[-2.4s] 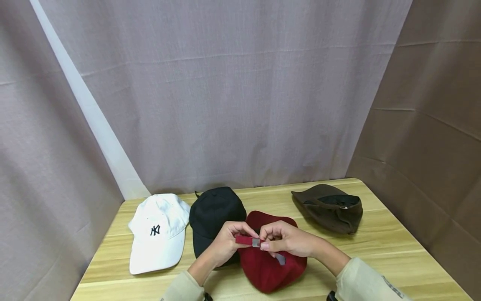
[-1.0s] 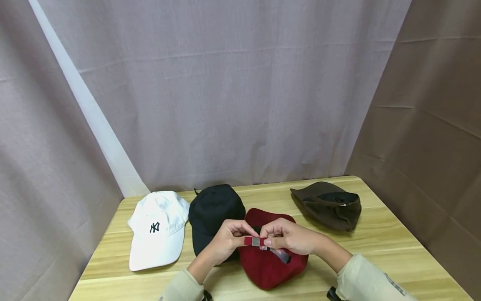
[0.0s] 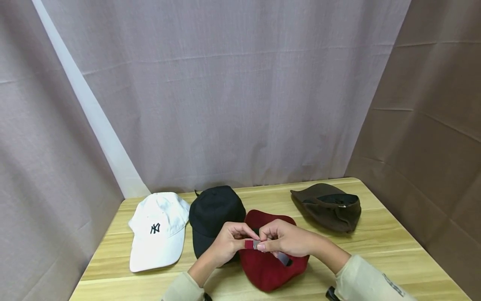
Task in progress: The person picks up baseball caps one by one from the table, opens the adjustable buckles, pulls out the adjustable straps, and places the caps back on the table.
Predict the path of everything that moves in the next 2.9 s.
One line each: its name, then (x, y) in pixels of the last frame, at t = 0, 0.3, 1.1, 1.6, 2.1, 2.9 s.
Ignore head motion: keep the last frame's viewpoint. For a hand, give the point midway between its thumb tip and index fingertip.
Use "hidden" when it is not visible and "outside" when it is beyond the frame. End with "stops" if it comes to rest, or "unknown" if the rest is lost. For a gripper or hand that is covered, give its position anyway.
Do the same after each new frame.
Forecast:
left hand: (265, 240) (266, 240) (262, 240) (260, 240) (251, 233) (251, 234)
right hand: (274, 248) (273, 249) (272, 249) (272, 247) (270, 237) (290, 210)

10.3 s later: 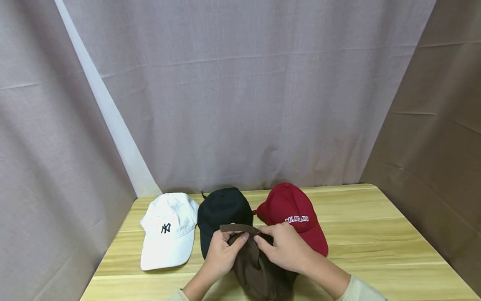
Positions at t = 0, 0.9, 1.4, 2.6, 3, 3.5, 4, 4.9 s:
left hand: (258, 233) (252, 232) (258, 236) (260, 243) stops
right hand: (259, 235) (264, 237) (265, 241) (262, 244) (263, 242) (263, 244) stops

